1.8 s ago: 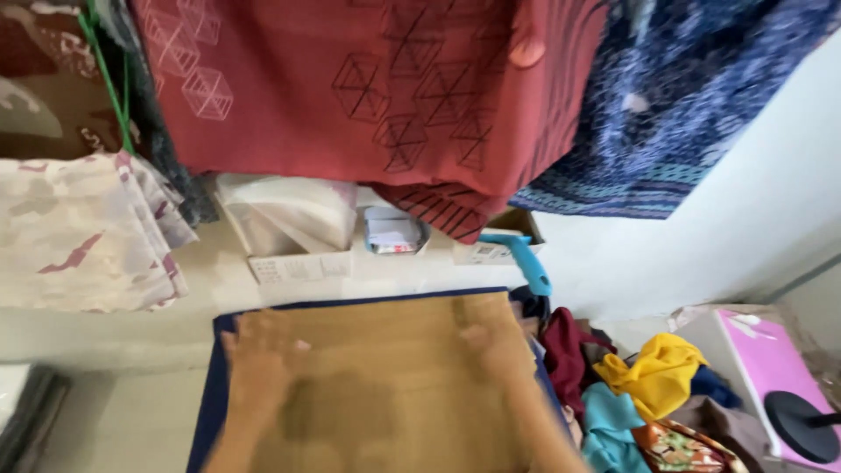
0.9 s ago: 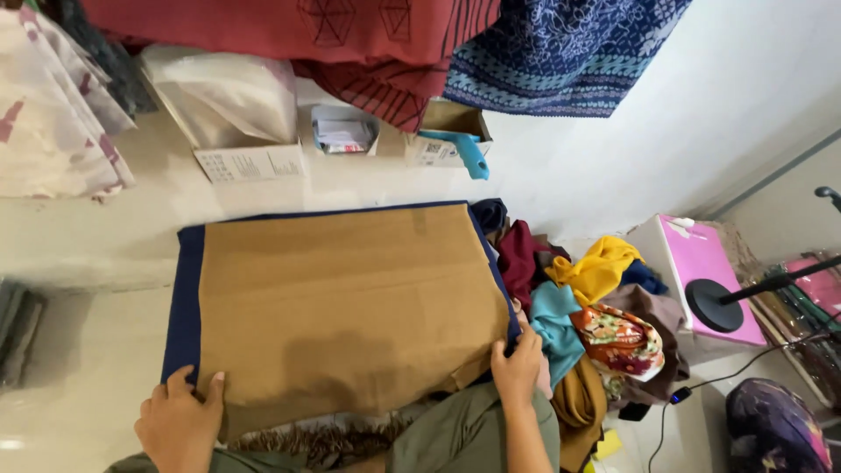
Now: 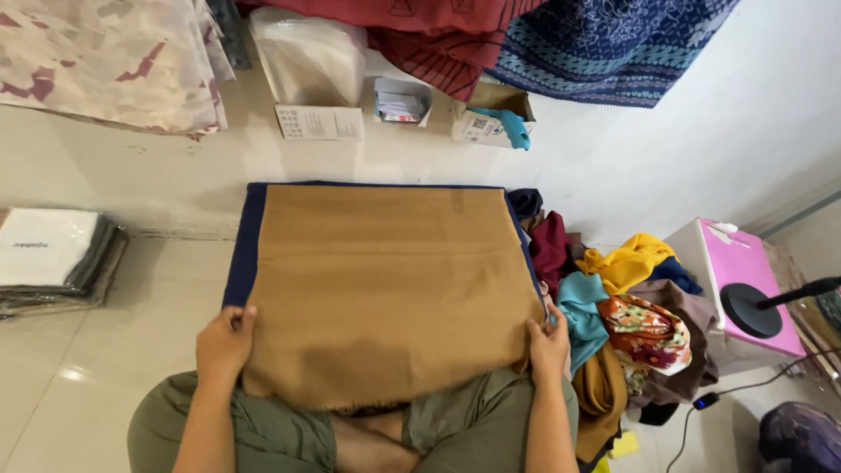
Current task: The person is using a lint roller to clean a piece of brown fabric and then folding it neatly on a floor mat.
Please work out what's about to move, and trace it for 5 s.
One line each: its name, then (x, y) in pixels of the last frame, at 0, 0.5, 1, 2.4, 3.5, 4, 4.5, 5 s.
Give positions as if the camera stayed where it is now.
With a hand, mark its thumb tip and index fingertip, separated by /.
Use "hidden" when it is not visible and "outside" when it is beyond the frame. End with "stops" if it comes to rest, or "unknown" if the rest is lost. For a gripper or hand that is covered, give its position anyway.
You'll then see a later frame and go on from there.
brown fabric: (388, 292) (384, 265) stops
blue lint roller: (506, 125) (506, 125) (506, 125) (406, 244) (379, 333) (328, 192) (419, 330) (385, 192)
left hand: (250, 313)/(245, 322) (289, 296)/(274, 273) (329, 282)/(312, 250) (225, 250)/(225, 237) (293, 264)/(284, 242) (294, 270)/(279, 246) stops
right hand: (532, 323)/(549, 306) (411, 309)/(413, 285) (499, 274)/(520, 250) (436, 279)/(436, 256) (402, 370)/(399, 346) (332, 223)/(340, 199) (434, 374)/(435, 346) (387, 222)/(396, 199)

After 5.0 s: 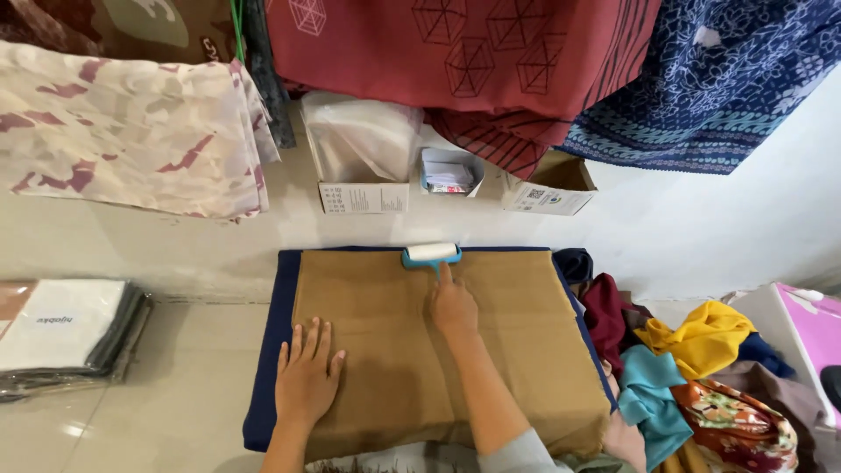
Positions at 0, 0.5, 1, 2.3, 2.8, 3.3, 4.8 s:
blue lint roller: (434, 259) (513, 414) (485, 255) (575, 350) (441, 368) (471, 352) (570, 180)
left hand: (341, 353)/(323, 324) (343, 357)/(325, 326) (343, 357)/(325, 326) (346, 359)/(329, 325) (332, 361)/(321, 332) (323, 369)/(308, 336) (295, 436)/(279, 463)
right hand: (437, 291)/(445, 265) (533, 470)/(536, 432) (495, 289)/(501, 263) (595, 405)/(601, 368) (485, 402)/(474, 375) (521, 366)/(498, 345) (623, 400)/(618, 400)

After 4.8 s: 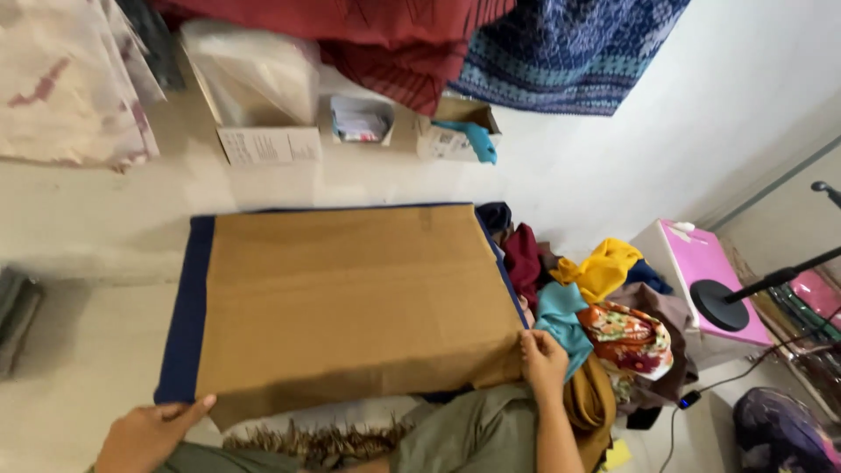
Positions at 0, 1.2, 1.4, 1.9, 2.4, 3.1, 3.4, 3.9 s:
brown fabric: (357, 302) (361, 309) (354, 260) (344, 274) stops
blue lint roller: (474, 138) (474, 138) (474, 138) (474, 138) (474, 138) (474, 138) (474, 138) (483, 116)
left hand: (208, 399)/(192, 431) (182, 338)/(193, 348) (172, 237)/(167, 243) (180, 301)/(177, 314) (201, 321)/(184, 312) (231, 316)/(218, 287) (218, 317)/(202, 296) (207, 312)/(198, 295)
right hand: (526, 332)/(522, 334) (528, 309)/(520, 305) (517, 231)/(514, 219) (496, 277)/(493, 271) (492, 296)/(502, 277) (472, 277)/(485, 256) (505, 178)/(504, 171) (474, 165)/(484, 132)

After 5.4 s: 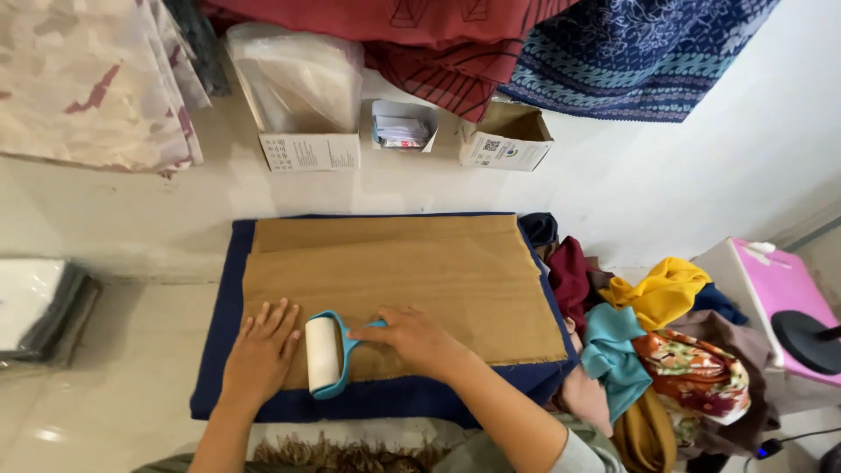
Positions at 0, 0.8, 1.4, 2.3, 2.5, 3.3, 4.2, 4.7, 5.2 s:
brown fabric: (397, 292) (397, 292) (397, 292) (412, 307) (403, 292) (393, 274) (390, 287) (389, 281) (389, 298)
blue lint roller: (334, 351) (480, 325) (551, 338) (540, 134) stops
left hand: (296, 336)/(291, 306) (301, 332)/(296, 302) (306, 335)/(303, 308) (268, 393)/(269, 379) (262, 356)/(260, 355) (242, 321)/(244, 316) (264, 302)/(252, 296) (214, 313)/(214, 306) (261, 304)/(252, 299)
right hand: (399, 348)/(358, 332) (544, 331)/(507, 312) (607, 344)/(572, 330) (571, 159)/(573, 138) (592, 204)/(593, 195) (551, 328)/(544, 314) (530, 297)/(524, 286) (555, 304)/(554, 294) (521, 298)/(519, 290)

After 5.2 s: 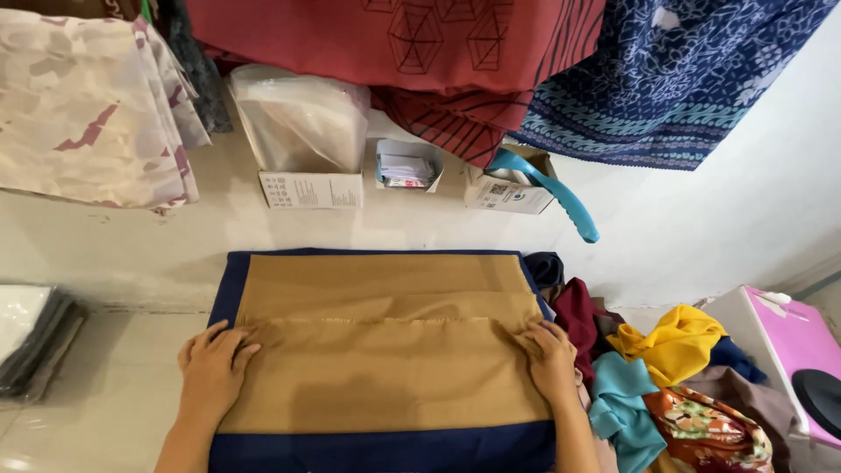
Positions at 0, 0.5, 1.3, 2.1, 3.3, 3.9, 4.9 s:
brown fabric: (388, 344) (388, 350) (391, 356) (389, 327) outside outside (388, 357)
left hand: (256, 346)/(247, 341) (219, 359)/(213, 353) (230, 352)/(221, 347) (263, 306)/(251, 302) outside (150, 381)/(140, 370) (237, 280)/(219, 273)
right hand: (526, 344)/(523, 336) (558, 355)/(556, 349) (550, 353)/(549, 346) (521, 299)/(518, 294) outside (645, 349)/(643, 334) (540, 275)/(551, 268)

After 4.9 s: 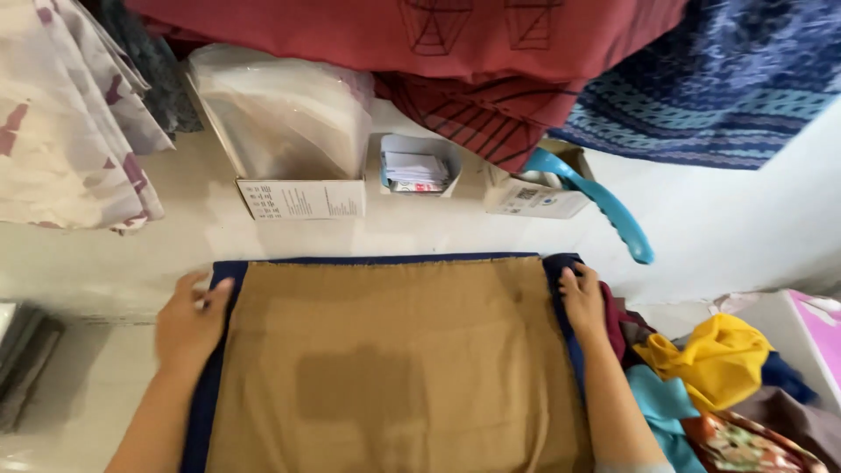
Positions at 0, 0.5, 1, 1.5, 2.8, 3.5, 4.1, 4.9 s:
brown fabric: (398, 371) (410, 406) (430, 448) (427, 447) (411, 379) stops
blue lint roller: (586, 192) (586, 192) (586, 192) (586, 192) (586, 192) (586, 192) (600, 170) (312, 434)
left hand: (226, 291)/(207, 282) outside outside outside (302, 312)/(288, 278) (295, 345)/(276, 300) (218, 418)/(197, 389) (158, 457)/(153, 430)
right hand: (565, 278)/(576, 269) (614, 425)/(619, 412) (593, 454)/(615, 398) (614, 449)/(628, 402) (502, 300)/(500, 279) (543, 369)/(543, 332) (627, 207)/(666, 175) outside/(331, 445)

